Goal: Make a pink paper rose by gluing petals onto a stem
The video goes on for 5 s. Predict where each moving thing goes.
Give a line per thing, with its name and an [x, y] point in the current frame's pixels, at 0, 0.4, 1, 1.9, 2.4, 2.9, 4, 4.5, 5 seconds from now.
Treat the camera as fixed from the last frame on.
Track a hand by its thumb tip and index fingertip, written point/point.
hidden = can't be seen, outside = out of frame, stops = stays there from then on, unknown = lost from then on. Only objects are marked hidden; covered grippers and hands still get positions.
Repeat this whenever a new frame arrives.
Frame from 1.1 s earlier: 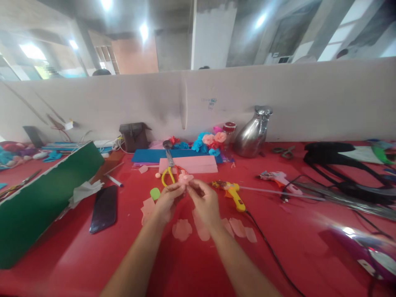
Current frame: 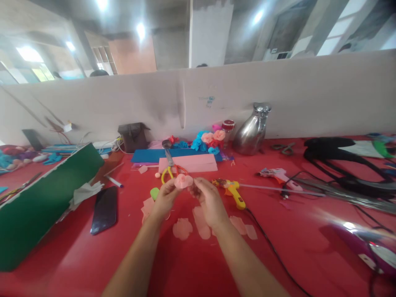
pink paper rose: [183, 181] [187, 192] [185, 189] [179, 174] [182, 178] [183, 178] [185, 180] stops
left hand: [183, 185]/[187, 181] [188, 192]/[191, 192] [186, 190]/[188, 189] [180, 180]/[180, 182] [183, 183]/[185, 181] [184, 184]/[186, 182] stops
right hand: [196, 180]/[193, 187] [195, 182]/[194, 191] [200, 178]/[195, 185] [195, 179]/[191, 184] [192, 182]/[190, 187] [193, 182]/[193, 187] [190, 183]/[189, 195] [186, 185]/[189, 194] [193, 184]/[193, 188]

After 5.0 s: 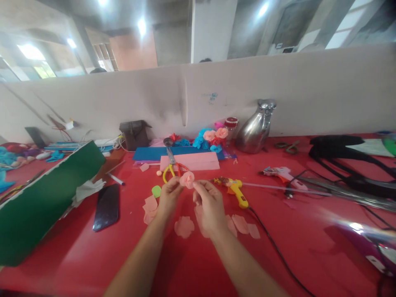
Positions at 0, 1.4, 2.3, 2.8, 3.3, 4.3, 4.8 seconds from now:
right hand: [195, 182]/[195, 187] [188, 183]/[188, 192] [191, 185]/[190, 192] [193, 183]/[193, 192] [187, 185]/[187, 191] [188, 183]/[187, 179] [188, 184]/[185, 185]

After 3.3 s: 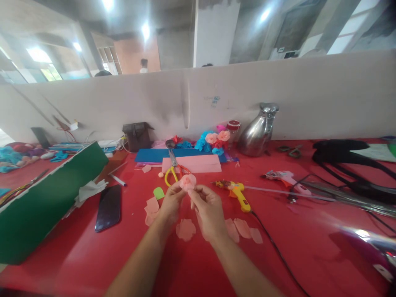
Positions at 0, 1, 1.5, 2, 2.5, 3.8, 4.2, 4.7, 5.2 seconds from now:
right hand: [189, 188]/[190, 193] [190, 186]/[189, 182] [190, 186]/[188, 187] [196, 185]/[193, 185] [194, 185]/[192, 187] [207, 185]/[204, 182] [204, 187]/[202, 185] stops

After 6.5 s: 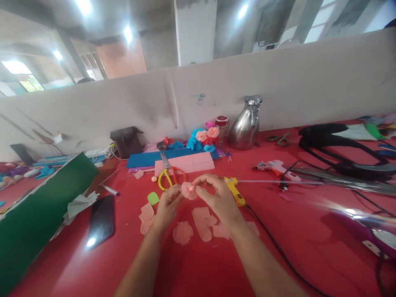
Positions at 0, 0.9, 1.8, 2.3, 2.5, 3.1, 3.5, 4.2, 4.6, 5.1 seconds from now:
pink paper rose: [189, 191] [193, 198] [195, 204] [196, 208] [196, 208] [197, 208] [197, 207] [180, 185] stops
left hand: [186, 192]/[192, 191] [190, 197]/[192, 206] [192, 204]/[195, 211] [193, 206]/[194, 215] [193, 206]/[194, 215] [194, 208]/[193, 216] [193, 205]/[192, 215] [177, 188]/[181, 186] [173, 188]/[177, 185] [173, 188]/[175, 188]
right hand: [198, 187]/[194, 186] [199, 192]/[195, 191] [203, 198]/[196, 200] [201, 203]/[196, 203] [201, 202]/[199, 205] [200, 202]/[199, 205] [200, 199]/[200, 203] [193, 192]/[194, 188] [189, 189]/[188, 191] [190, 189]/[189, 190]

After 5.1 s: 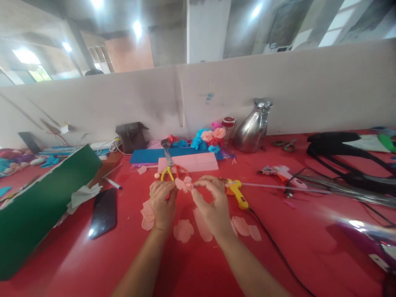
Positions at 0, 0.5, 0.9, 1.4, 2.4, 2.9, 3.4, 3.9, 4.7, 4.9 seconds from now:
left hand: [177, 186]/[178, 186] [176, 186]/[179, 187] [178, 187]/[180, 188] [177, 186]/[178, 188] [179, 187]/[182, 190] [180, 187]/[181, 188] [186, 188]/[186, 184] [187, 188]/[192, 184] [185, 187]/[190, 188] [185, 186]/[189, 188]
right hand: [195, 189]/[194, 189] [194, 188]/[193, 189] [196, 187]/[195, 187] [196, 187]/[195, 187] [195, 187]/[192, 193] [190, 188]/[187, 190] [203, 183]/[202, 188] [197, 190]/[194, 185] stops

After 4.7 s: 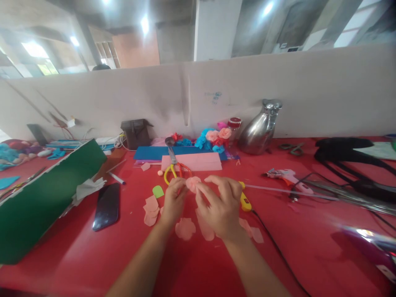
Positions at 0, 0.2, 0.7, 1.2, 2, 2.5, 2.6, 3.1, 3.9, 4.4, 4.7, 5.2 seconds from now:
pink paper rose: [193, 184] [193, 184] [192, 184] [191, 185] [196, 190] [195, 187] [194, 187] [196, 188] [195, 188] [199, 193] [201, 198] [202, 200]
left hand: [189, 185]/[194, 187] [189, 185]/[193, 186] [190, 186]/[194, 182] [191, 187]/[195, 181] [194, 193]/[195, 181] [192, 190]/[196, 182] [192, 190]/[196, 182] [194, 191]/[200, 186] [193, 191]/[198, 186] [198, 194]/[203, 190] [200, 199]/[207, 197] [199, 201]/[204, 200]
right hand: [203, 190]/[196, 185] [203, 190]/[197, 186] [200, 194]/[192, 185] [204, 196]/[197, 187] [206, 189]/[203, 187] [206, 188]/[205, 187] [207, 187]/[205, 185] [206, 185]/[204, 189] [205, 186]/[203, 193] [208, 185]/[206, 189] [206, 185]/[205, 193] [204, 186]/[203, 193]

